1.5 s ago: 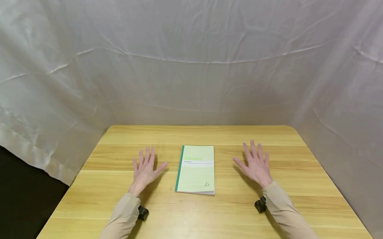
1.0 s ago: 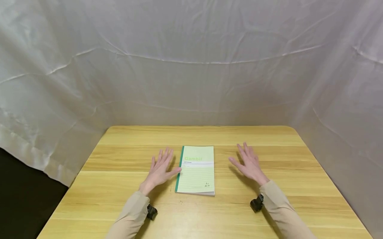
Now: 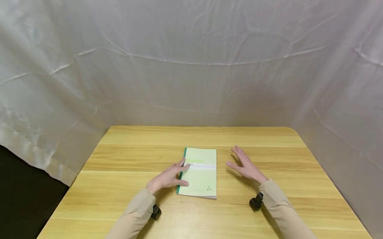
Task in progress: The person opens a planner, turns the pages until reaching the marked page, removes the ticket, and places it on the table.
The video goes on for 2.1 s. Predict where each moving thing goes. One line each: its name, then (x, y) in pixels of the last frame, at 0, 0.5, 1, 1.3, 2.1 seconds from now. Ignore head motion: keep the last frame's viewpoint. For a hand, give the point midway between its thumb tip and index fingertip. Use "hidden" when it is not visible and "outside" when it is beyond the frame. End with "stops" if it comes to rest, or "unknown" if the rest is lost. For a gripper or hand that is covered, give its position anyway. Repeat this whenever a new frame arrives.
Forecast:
green lined notebook: (199, 172) (203, 179) (208, 184) (211, 186) (213, 187)
left hand: (190, 174) (194, 181) (196, 189) (198, 193) (198, 194)
right hand: (231, 156) (228, 158) (224, 160) stops

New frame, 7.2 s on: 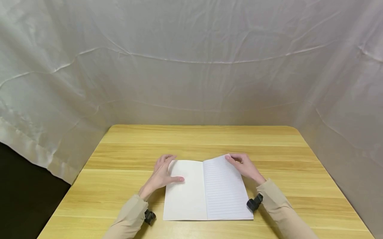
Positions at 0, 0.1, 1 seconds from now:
left hand: (181, 167) (183, 166) (192, 164)
right hand: (227, 157) (225, 157) (217, 171)

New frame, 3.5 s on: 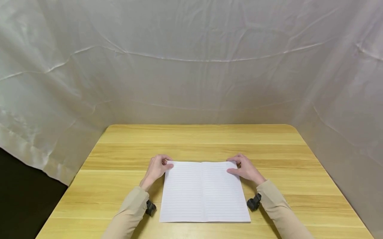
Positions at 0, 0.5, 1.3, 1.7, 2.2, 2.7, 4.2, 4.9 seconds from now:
left hand: (174, 163) (173, 164) (185, 173) (185, 175) (185, 175) (185, 175) (195, 168) (193, 172)
right hand: (228, 166) (228, 166) (229, 165) (231, 165) (232, 165) (231, 162) (218, 181) (216, 174)

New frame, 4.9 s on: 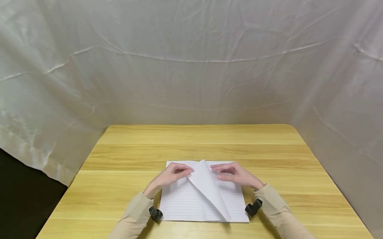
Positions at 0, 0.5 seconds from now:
right hand: (216, 174) (222, 166)

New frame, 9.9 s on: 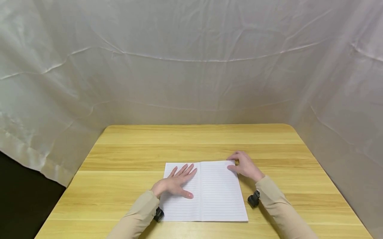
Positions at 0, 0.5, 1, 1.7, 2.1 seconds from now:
right hand: (229, 164) (228, 161) (225, 162) (220, 169) unknown

